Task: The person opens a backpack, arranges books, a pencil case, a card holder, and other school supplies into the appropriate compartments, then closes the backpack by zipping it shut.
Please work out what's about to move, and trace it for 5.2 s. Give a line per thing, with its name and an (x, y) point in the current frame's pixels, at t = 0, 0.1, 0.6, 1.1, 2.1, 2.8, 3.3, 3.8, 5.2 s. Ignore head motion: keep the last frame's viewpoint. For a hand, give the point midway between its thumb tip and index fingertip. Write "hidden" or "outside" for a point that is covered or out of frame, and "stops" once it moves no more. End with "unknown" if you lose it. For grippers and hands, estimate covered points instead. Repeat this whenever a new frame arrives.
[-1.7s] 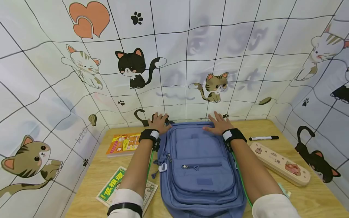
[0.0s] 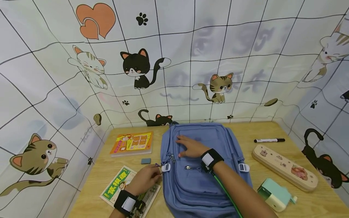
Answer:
left hand: (163, 178) (163, 181) (166, 195) (168, 209) outside (180, 203) (179, 203) (179, 203) (176, 141)

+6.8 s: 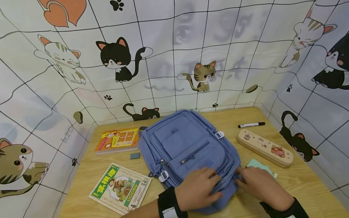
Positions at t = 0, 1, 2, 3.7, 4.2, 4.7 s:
left hand: (223, 187) (218, 185) (220, 186) (220, 191) (180, 164) (173, 156)
right hand: (239, 179) (245, 165) (241, 145) (221, 130) (218, 136) (224, 146)

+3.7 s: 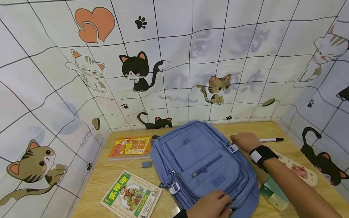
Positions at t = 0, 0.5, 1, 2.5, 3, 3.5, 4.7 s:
blue backpack: (203, 167) (205, 168) (205, 168) (206, 164) (204, 164) (205, 163) (203, 152)
green and cream book: (131, 196) (131, 196) (131, 196) (131, 196) (136, 198) (133, 195) (216, 192)
left hand: (235, 207) (193, 175) (186, 166) (149, 154) (120, 182) (121, 184) (202, 178)
right hand: (235, 142) (232, 148) (239, 159) (224, 146) (220, 141) (221, 144) (221, 147)

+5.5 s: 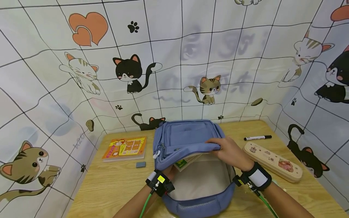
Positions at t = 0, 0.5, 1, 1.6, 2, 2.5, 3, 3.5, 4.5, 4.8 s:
green and cream book: (187, 162) (187, 161) (190, 168) (190, 168) (190, 168) (190, 168) (190, 168) hidden hidden hidden
orange and yellow book: (125, 148) (125, 148) (125, 148) (131, 148) (131, 149) (126, 150) (128, 131) (204, 188) (195, 177) (195, 179)
left hand: (178, 157) (178, 153) (169, 174) (132, 142) (133, 145) (128, 144) (128, 126) (200, 178) (194, 166) (192, 166)
right hand: (208, 148) (207, 148) (208, 148) (209, 155) (208, 157) (209, 157) (208, 157) (209, 152) stops

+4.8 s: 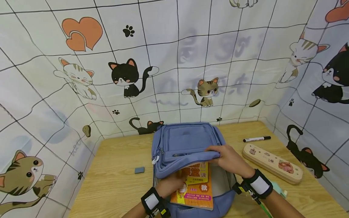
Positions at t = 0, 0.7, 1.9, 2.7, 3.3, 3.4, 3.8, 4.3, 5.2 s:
blue backpack: (191, 155) (191, 157) (191, 165) stops
left hand: (192, 170) (200, 186) (202, 197) (185, 161) stops
right hand: (207, 157) (207, 159) (210, 178) (234, 160) (234, 167) (234, 168) (240, 172) (241, 192) (224, 210)

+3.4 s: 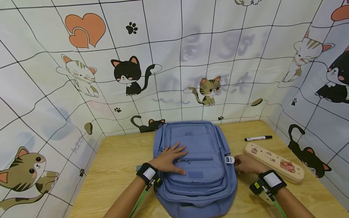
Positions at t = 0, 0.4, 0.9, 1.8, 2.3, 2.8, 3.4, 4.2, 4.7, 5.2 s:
right hand: (235, 167) (241, 171) (243, 190) (227, 208) (219, 207) (222, 202) (222, 196) (223, 195) (197, 203) (196, 201)

